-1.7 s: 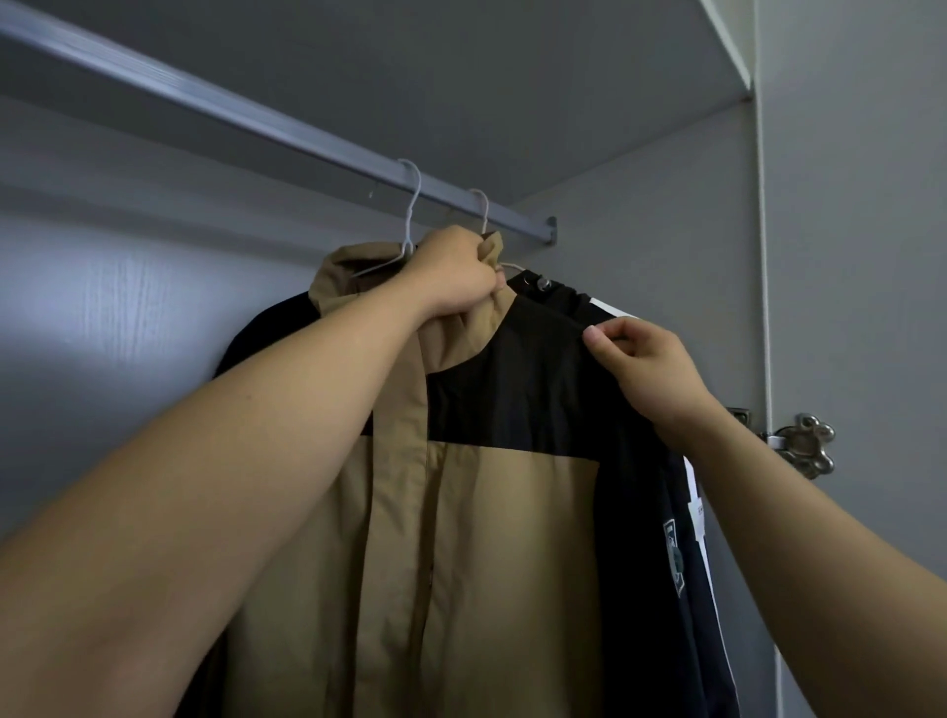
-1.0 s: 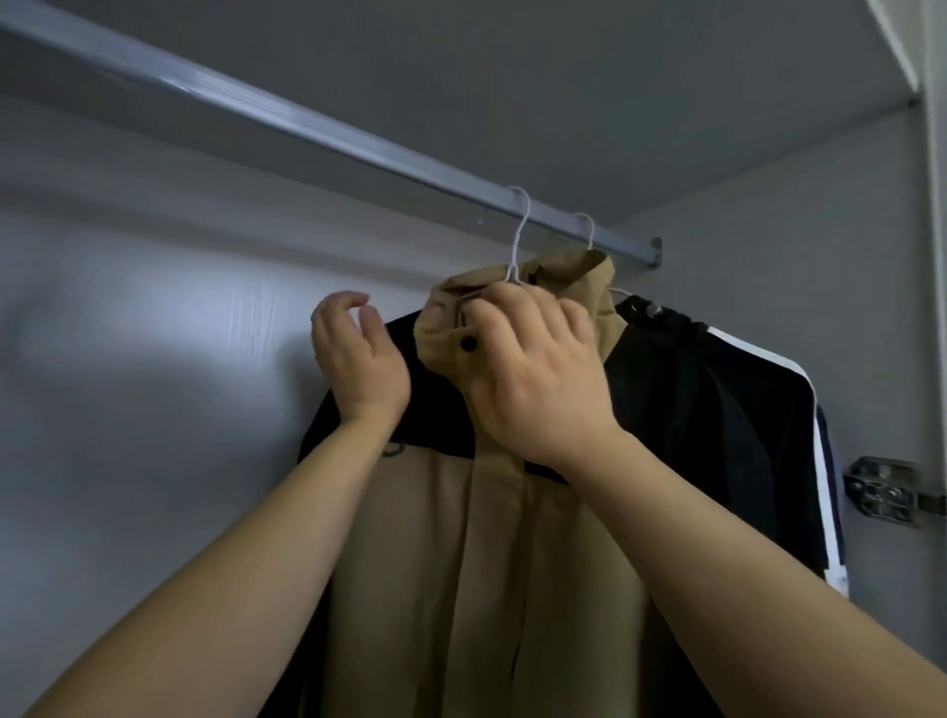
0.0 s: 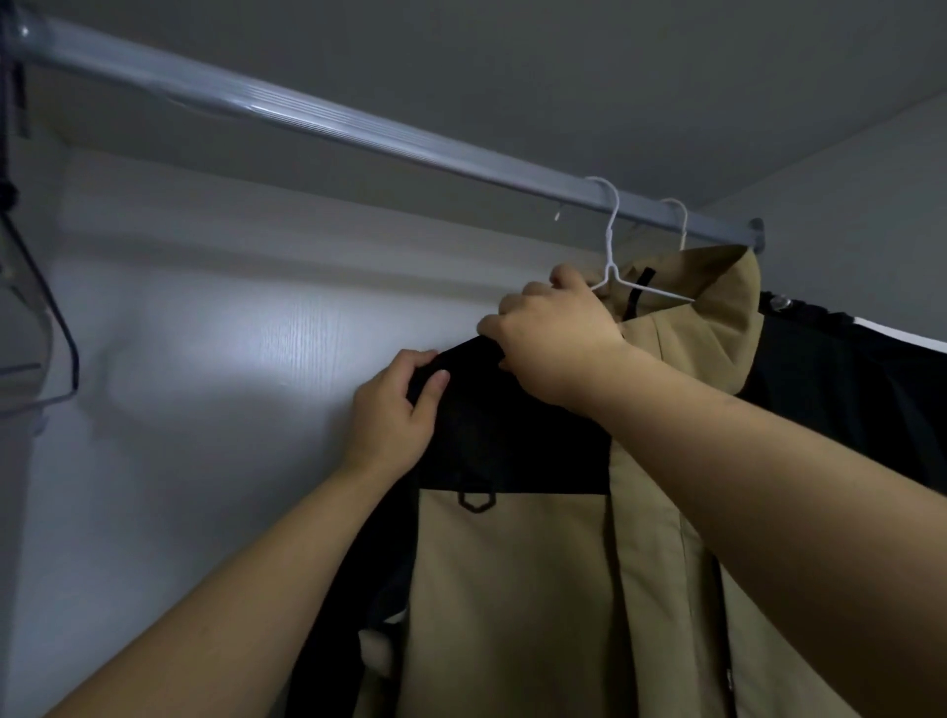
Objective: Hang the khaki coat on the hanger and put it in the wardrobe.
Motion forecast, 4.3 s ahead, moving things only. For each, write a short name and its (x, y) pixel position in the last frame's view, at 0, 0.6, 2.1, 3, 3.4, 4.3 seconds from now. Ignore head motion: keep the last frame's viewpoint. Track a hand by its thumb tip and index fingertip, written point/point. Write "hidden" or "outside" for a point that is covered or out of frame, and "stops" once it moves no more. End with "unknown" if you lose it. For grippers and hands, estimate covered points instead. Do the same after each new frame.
khaki and black coat: (651, 511) (638, 503) (630, 490) (630, 483) (626, 514) (618, 523)
left hand: (440, 373)/(435, 353) (427, 349)/(451, 368) (536, 291)/(537, 303) (487, 261)/(501, 255) (457, 325)/(467, 359) (450, 319)/(456, 372)
right hand: (504, 351)/(496, 331) (496, 321)/(506, 339) (745, 247)/(746, 256) (772, 239)/(769, 252) (789, 280)/(790, 318) (698, 271)/(711, 306)

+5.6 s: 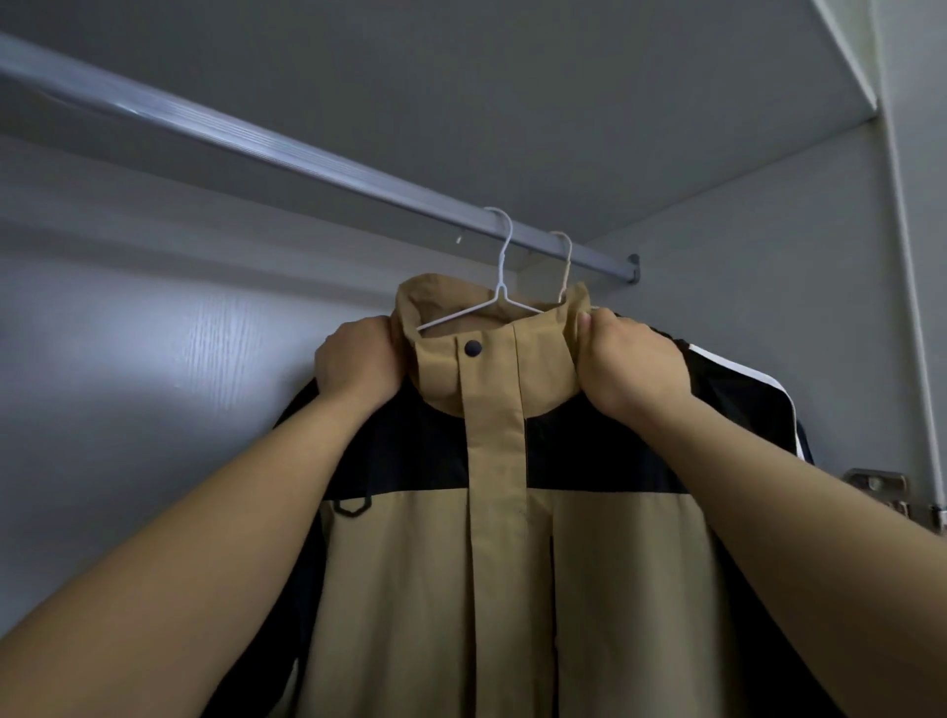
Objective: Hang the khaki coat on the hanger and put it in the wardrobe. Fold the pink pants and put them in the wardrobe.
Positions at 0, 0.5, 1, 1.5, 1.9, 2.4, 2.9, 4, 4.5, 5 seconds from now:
khaki and black coat: (503, 511) (501, 511) (510, 517) (504, 520) (537, 555) hidden hidden hidden hidden hidden
left hand: (387, 328)/(389, 343) (402, 328)/(410, 344) (402, 321)/(398, 359) (412, 328)/(408, 308) (738, 486)/(738, 467) unknown
right hand: (584, 309)/(588, 339) (571, 321)/(579, 335) (607, 325)/(620, 350) (628, 332)/(638, 361) (792, 386)/(777, 404) unknown

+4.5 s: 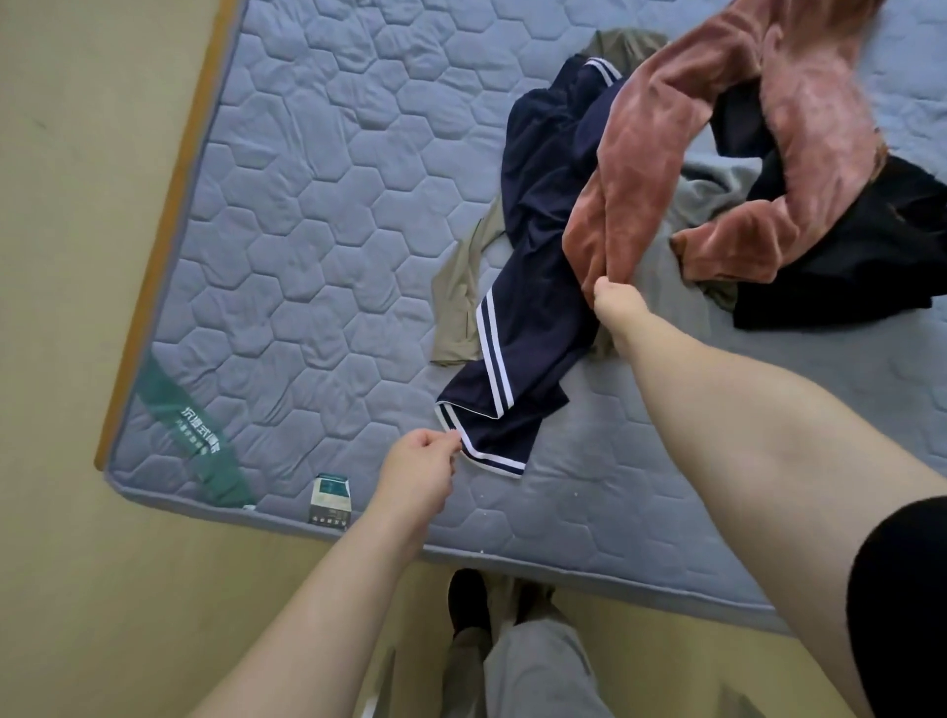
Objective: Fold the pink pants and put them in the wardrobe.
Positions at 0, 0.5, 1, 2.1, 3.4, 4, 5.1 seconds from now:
pink velvet pants: (684, 89) (763, 45) (539, 200) (201, 239) (170, 265) (115, 140) outside
left hand: (451, 433)/(457, 449) (388, 290)/(403, 311) (289, 246)/(276, 249) outside unknown
right hand: (592, 281)/(597, 295) (594, 181)/(599, 102) (93, 549)/outside unknown

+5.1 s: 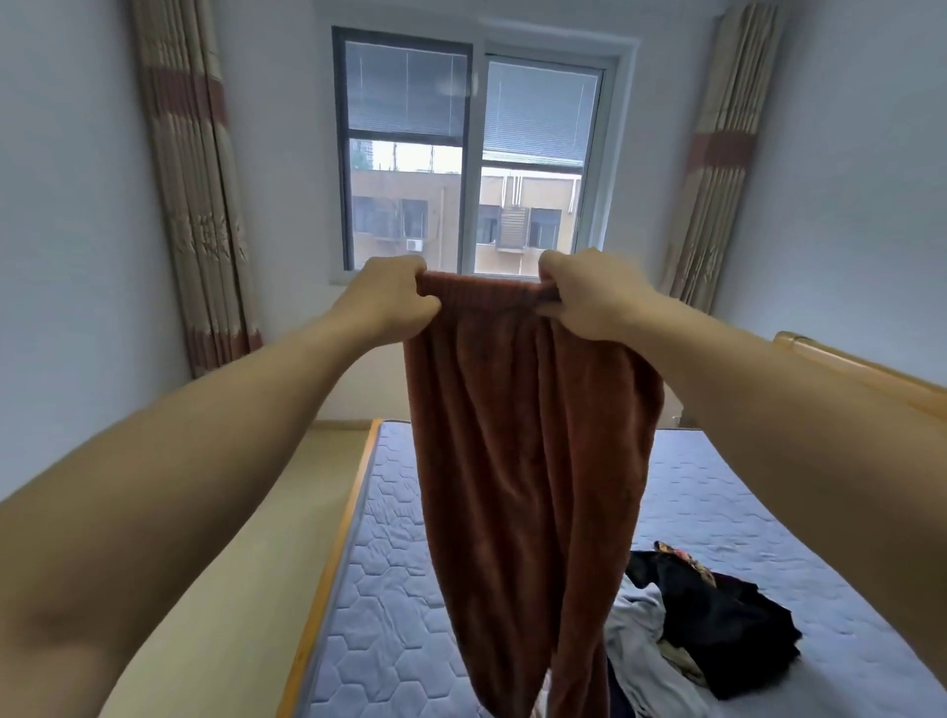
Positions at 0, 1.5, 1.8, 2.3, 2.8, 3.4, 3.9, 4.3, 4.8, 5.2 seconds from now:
pink velvet pants: (525, 481) (497, 498) (512, 492) (460, 503) (451, 498) (480, 516) (454, 486) (431, 388) (402, 621) (395, 681)
left hand: (429, 298)/(425, 297) (488, 309)/(462, 325) (466, 361)/(464, 331) (432, 343)/(449, 326) (411, 336)/(422, 318) (429, 355)/(432, 369) (416, 319)/(419, 306) (395, 341)/(395, 320) outside/(353, 717) outside
right hand: (537, 302)/(555, 285) (506, 299)/(532, 318) (496, 300)/(518, 308) (530, 355)/(526, 355) (504, 339)/(495, 334) (524, 338)/(508, 334) (494, 310)/(485, 306) (482, 350)/(476, 339) outside/(444, 704) outside

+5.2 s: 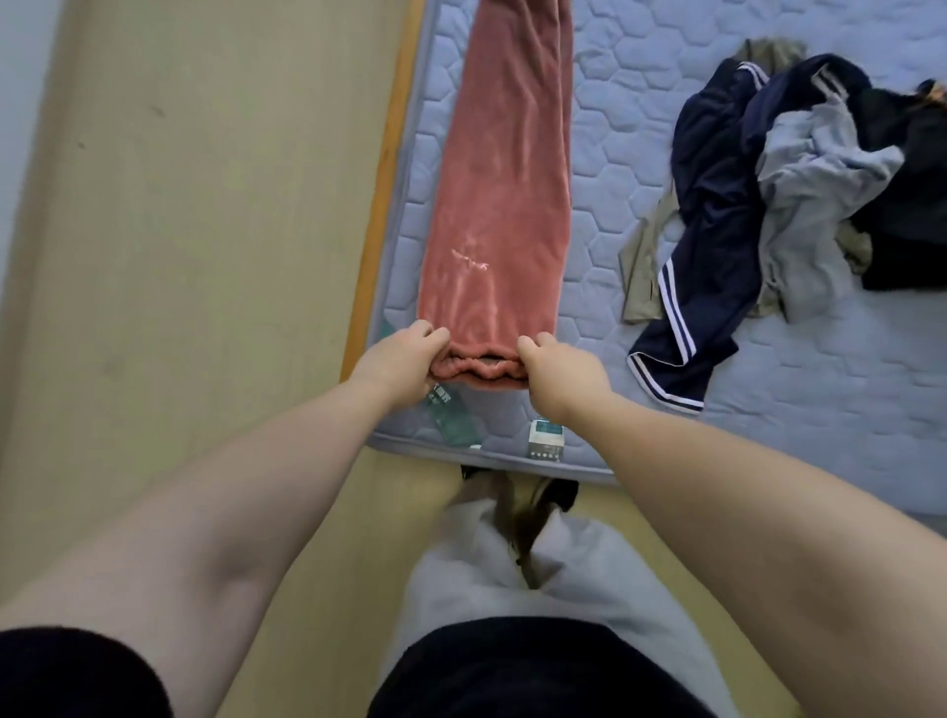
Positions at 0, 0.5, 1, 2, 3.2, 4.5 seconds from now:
pink velvet pants: (500, 200) (503, 224) (503, 224) (503, 224) (499, 218) (493, 241)
left hand: (425, 380)/(433, 357) (411, 461)/(426, 421) (300, 353)/(302, 328) outside outside (559, 9)/(557, 7)
right hand: (545, 370)/(530, 357) (559, 461)/(551, 450) (450, 401)/(446, 404) (324, 63)/(319, 53) outside (512, 1)/outside

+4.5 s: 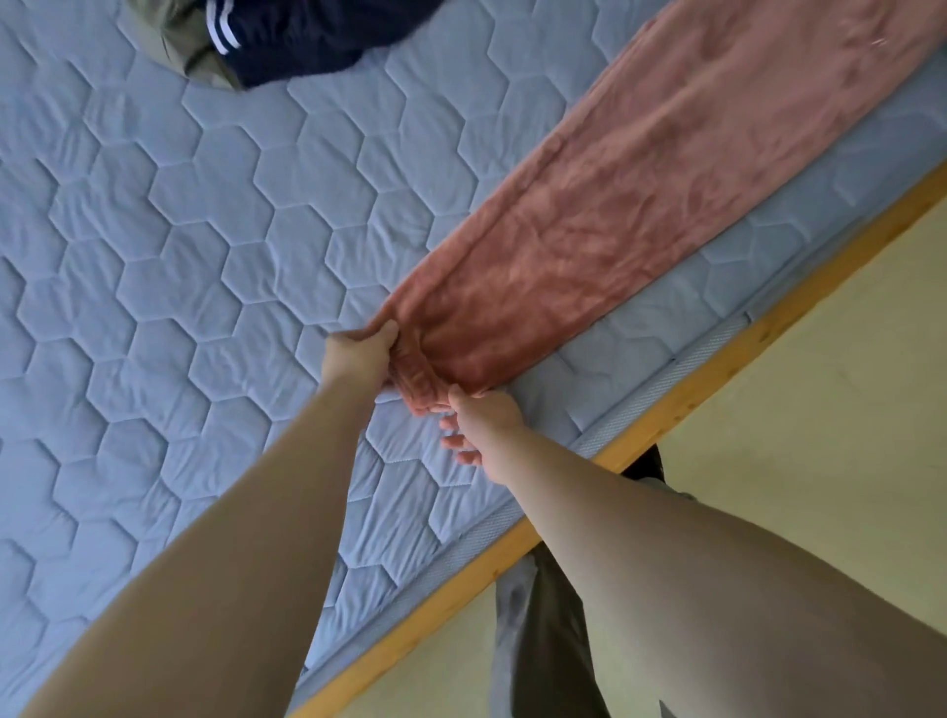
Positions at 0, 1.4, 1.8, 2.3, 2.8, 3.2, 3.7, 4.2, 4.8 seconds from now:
pink velvet pants: (666, 178) (550, 266) (562, 248) (562, 245) (562, 245) (562, 245) (562, 245) (562, 245) (557, 215)
left hand: (399, 325)/(392, 338) (242, 453)/(272, 470) (261, 450)/(274, 475) (259, 449)/(245, 484) (418, 344)/(369, 333) (410, 343)/(360, 328) (590, 88)/(557, 103) (583, 91)/(554, 110) (706, 125)/(660, 93)
right hand: (453, 387)/(435, 410) (302, 458)/(294, 413) (326, 425)/(317, 372) (433, 315)/(431, 261) (496, 267)/(487, 216) (647, 125)/(657, 71) (648, 124)/(650, 72) (793, 39)/outside outside

